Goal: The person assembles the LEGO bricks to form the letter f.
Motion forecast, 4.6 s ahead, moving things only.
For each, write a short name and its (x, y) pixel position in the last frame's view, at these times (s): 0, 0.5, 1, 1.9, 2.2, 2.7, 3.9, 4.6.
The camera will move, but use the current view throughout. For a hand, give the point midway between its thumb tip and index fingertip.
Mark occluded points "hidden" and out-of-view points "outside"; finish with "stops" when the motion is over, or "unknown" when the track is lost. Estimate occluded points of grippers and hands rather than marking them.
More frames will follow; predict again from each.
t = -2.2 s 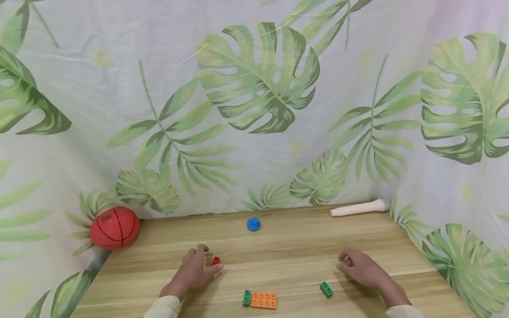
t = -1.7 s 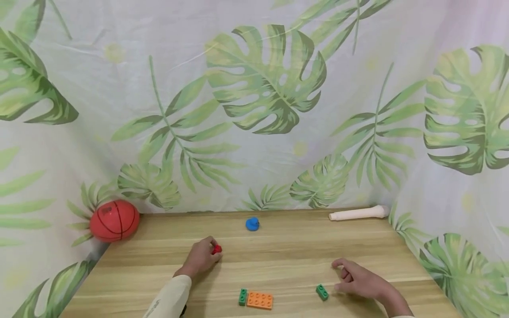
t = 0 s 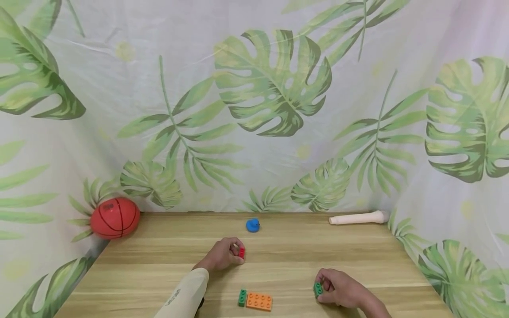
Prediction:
narrow dark green LEGO brick: (319, 289) (285, 259) (250, 244) (243, 251) stops
right hand: (307, 291) (274, 263) (240, 246) (233, 254) stops

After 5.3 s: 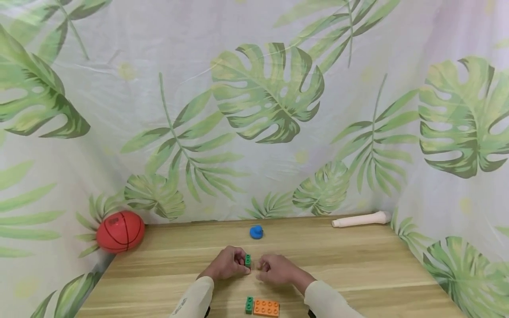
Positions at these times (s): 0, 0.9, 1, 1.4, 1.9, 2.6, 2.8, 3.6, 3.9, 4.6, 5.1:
wide orange LEGO brick: (266, 307) (265, 302) (265, 302) (265, 301) (267, 301) (268, 277) (261, 263) (250, 258) stops
right hand: (248, 271) (252, 300) (252, 300) (252, 300) (256, 300) (256, 278) (250, 264) (240, 259) stops

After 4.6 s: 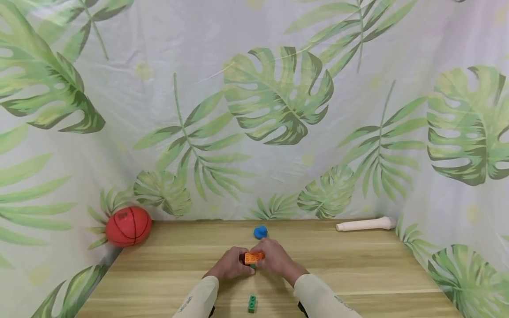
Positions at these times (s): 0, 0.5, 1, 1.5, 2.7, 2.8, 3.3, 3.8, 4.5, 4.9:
narrow dark green LEGO brick: (251, 304) (251, 304) (251, 304) (251, 304) (251, 304) (249, 311) (250, 306) (260, 266) (256, 253) (255, 252)
right hand: (244, 258) (245, 257) (245, 258) (247, 258) (243, 290) (240, 293) (236, 308) (248, 267) (244, 252) (243, 253)

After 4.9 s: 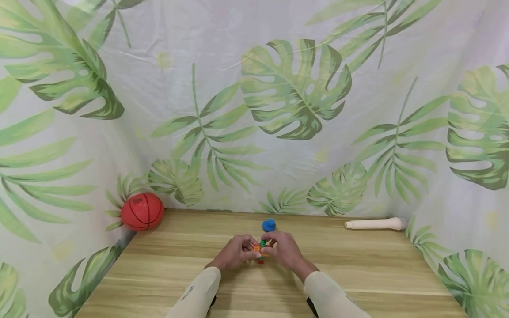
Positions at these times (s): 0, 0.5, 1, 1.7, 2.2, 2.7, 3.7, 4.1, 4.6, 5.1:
light green LEGO brick: hidden hidden hidden hidden hidden outside (265, 243) (264, 243) (265, 243) hidden
right hand: (251, 243) (249, 245) (250, 245) (253, 245) (283, 286) outside (256, 241) stops

